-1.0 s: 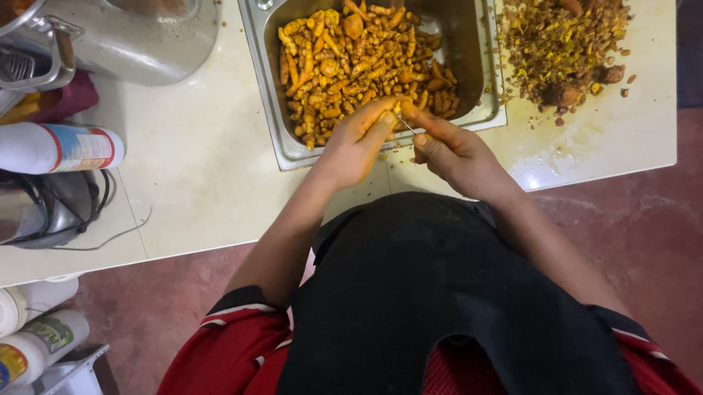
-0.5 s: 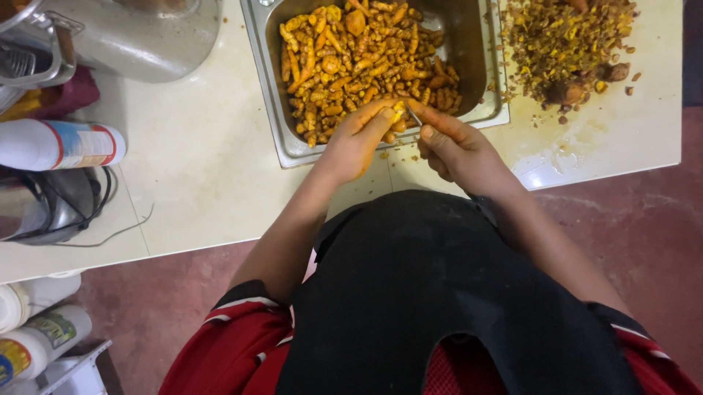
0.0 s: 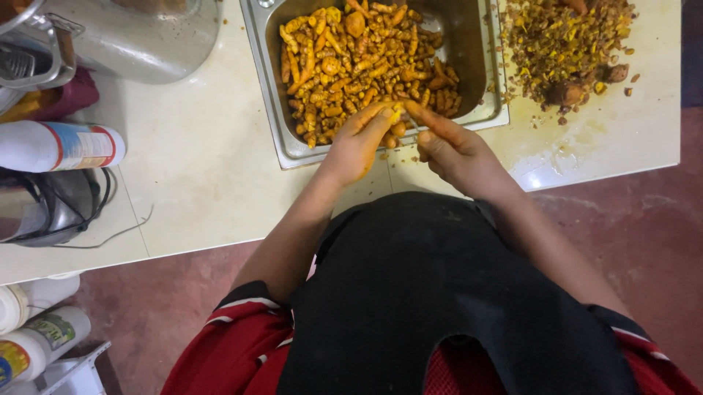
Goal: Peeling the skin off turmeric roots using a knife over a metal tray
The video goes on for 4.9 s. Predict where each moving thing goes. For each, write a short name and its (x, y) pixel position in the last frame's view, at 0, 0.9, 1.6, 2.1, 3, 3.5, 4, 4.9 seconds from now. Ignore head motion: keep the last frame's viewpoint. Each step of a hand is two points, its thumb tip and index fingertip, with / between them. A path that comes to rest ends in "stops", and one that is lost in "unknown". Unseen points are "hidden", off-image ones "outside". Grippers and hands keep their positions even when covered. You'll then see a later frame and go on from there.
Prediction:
small dark-handled knife: (415, 125) (528, 158) (453, 103) (441, 118) (404, 114) (415, 134) (466, 131) (437, 142)
partly peeled turmeric root: (394, 116) (399, 109) (387, 101) (404, 108) (365, 128) (396, 126) (440, 125) (420, 131)
left hand: (387, 113)/(405, 109) (396, 113)/(407, 97) (373, 82)/(391, 87) (403, 100)/(400, 100) (365, 129)/(370, 117) (390, 122)/(396, 115) (431, 127)/(436, 115) (418, 120)/(420, 118)
right hand: (423, 135)/(413, 107) (537, 84)/(560, 52) (457, 114)/(450, 101) (423, 131)/(429, 104) (403, 131)/(401, 116) (396, 148)/(418, 136) (447, 148)/(469, 133) (425, 154)/(437, 141)

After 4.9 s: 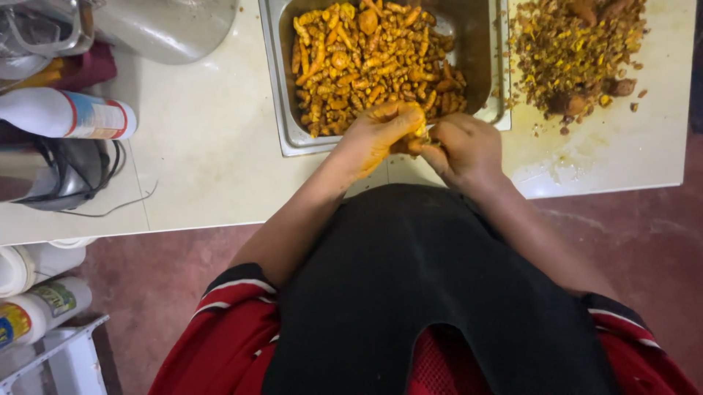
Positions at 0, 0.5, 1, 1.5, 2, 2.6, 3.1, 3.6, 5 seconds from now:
small dark-handled knife: (432, 139) (426, 139) (423, 146) (431, 136) (439, 126) (425, 143) (417, 146) (422, 143) (572, 66)
partly peeled turmeric root: (417, 128) (413, 132) (408, 141) (392, 120) (402, 127) (408, 134) (406, 138) (408, 139) hidden
left hand: (415, 116)/(419, 116) (417, 116)/(413, 127) (421, 120)/(408, 131) (383, 109)/(411, 109) (402, 119)/(406, 115) (405, 123)/(409, 123) (409, 118)/(413, 120) (413, 117)/(413, 122) (340, 57)/(345, 53)
right hand: (418, 150)/(433, 139) (411, 147)/(431, 138) (406, 152)/(423, 141) (560, 60)/(536, 85) (412, 148)/(438, 132) (406, 150)/(426, 135) (406, 155)/(422, 145) (402, 156)/(429, 136) (549, 74)/(576, 44)

